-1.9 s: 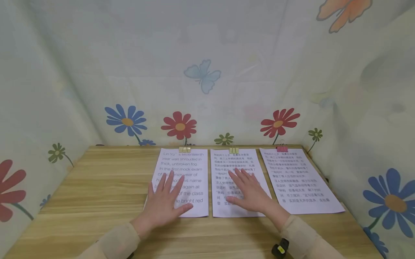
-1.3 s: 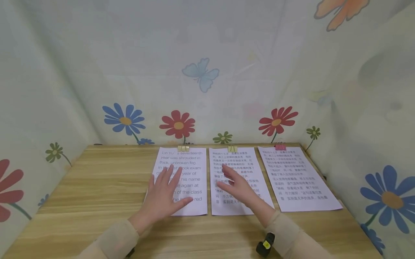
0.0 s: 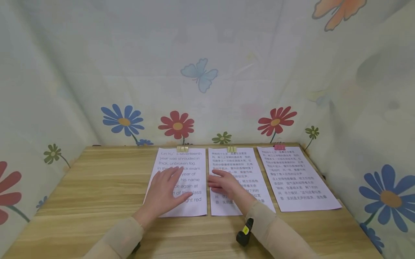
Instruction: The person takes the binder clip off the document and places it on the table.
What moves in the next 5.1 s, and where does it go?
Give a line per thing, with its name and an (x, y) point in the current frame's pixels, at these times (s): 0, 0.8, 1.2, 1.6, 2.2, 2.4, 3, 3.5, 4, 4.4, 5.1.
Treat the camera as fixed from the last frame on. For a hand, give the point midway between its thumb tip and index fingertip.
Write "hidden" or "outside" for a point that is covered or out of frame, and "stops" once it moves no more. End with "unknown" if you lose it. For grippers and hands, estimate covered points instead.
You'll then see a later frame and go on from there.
English text document: (178, 179) (177, 179) (176, 180) (177, 179) (176, 179) (175, 179) (175, 179) (174, 178) (176, 174) (180, 167) (182, 164)
yellow binder clip: (183, 149) (183, 149) (183, 149) (183, 149) (183, 149) (183, 149) (180, 146) (178, 146) (174, 135) (179, 125) (179, 117)
left hand: (184, 180) (185, 176) (184, 174) (185, 166) (188, 160) (188, 158) (188, 153) (180, 144) (171, 133) (166, 121) (176, 108)
right hand: (207, 172) (204, 171) (202, 171) (199, 174) (199, 174) (199, 175) (198, 174) (198, 174) (201, 169) (205, 165) (207, 162)

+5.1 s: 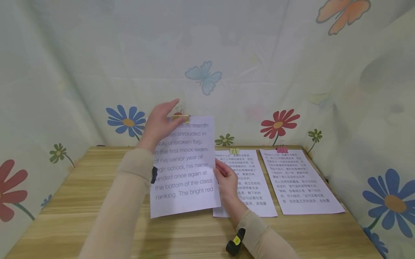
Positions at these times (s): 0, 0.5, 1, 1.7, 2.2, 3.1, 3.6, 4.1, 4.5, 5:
English text document: (185, 165) (185, 164) (185, 165) (185, 165) (186, 165) (190, 165) (190, 164) (187, 167) (184, 169) (181, 173)
yellow binder clip: (183, 118) (184, 119) (186, 120) (186, 120) (186, 119) (185, 127) (162, 137) (142, 150) (134, 158) (123, 168)
left hand: (180, 109) (181, 108) (182, 109) (182, 111) (182, 108) (178, 119) (154, 130) (135, 144) (128, 152) (118, 162)
right hand: (210, 163) (210, 163) (211, 164) (210, 164) (211, 164) (215, 167) (214, 168) (212, 169) (209, 171) (207, 173)

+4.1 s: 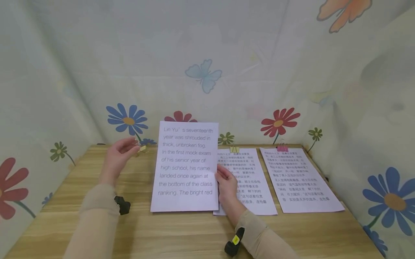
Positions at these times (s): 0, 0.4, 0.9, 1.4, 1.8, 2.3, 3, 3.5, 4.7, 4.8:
English text document: (187, 165) (184, 168) (181, 171) (178, 175) (176, 175) (175, 177) (175, 179) (175, 181) stops
yellow binder clip: (142, 149) (134, 157) (124, 166) (116, 176) (114, 180) stops
left hand: (135, 142) (128, 151) (118, 161) (113, 167) (112, 169) (109, 167) (109, 162) (120, 160) (149, 160) (153, 160)
right hand: (212, 168) (209, 169) (207, 171) (203, 174) (202, 174) (200, 175) (200, 176) (199, 176) (205, 171) (207, 171)

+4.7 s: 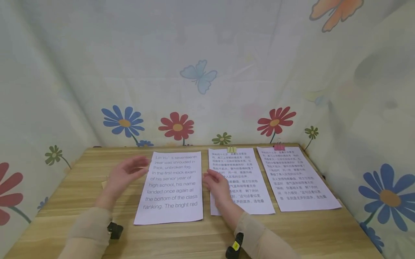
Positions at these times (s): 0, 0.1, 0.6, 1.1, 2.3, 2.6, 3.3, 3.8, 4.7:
left hand: (146, 162) (150, 162) (170, 169) (181, 178) (201, 181) (204, 180) (211, 176) (216, 172) (221, 169)
right hand: (202, 172) (204, 172) (212, 171) (226, 172) (260, 171) (260, 173) (259, 176) (257, 178) (256, 180)

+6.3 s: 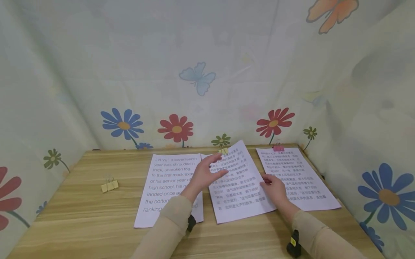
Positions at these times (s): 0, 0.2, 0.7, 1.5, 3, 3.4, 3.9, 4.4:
Chinese text document: (236, 181) (237, 179) (238, 174) (235, 166) (216, 169) (215, 171) stops
yellow binder clip: (223, 150) (224, 149) (226, 141) (226, 125) (209, 123) (208, 124) stops
left hand: (221, 161) (219, 157) (217, 148) (208, 135) (202, 114) stops
right hand: (256, 178) (257, 177) (261, 173) (260, 171) (243, 174) stops

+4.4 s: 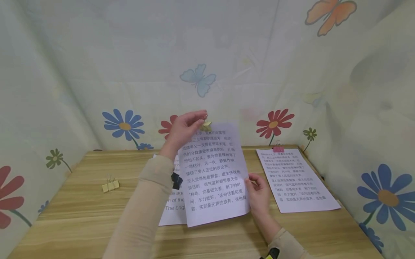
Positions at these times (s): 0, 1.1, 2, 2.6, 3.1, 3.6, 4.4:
Chinese text document: (213, 173) (212, 175) (219, 169) (229, 161) (229, 161) (229, 161) (234, 164)
yellow binder clip: (206, 127) (203, 128) (192, 118) (179, 115) (170, 122) (149, 136) (125, 168)
left hand: (202, 118) (199, 118) (184, 109) (172, 107) (164, 114) (143, 128) (121, 159)
right hand: (241, 176) (240, 177) (246, 174) (253, 172) (254, 172) (253, 173) (256, 176)

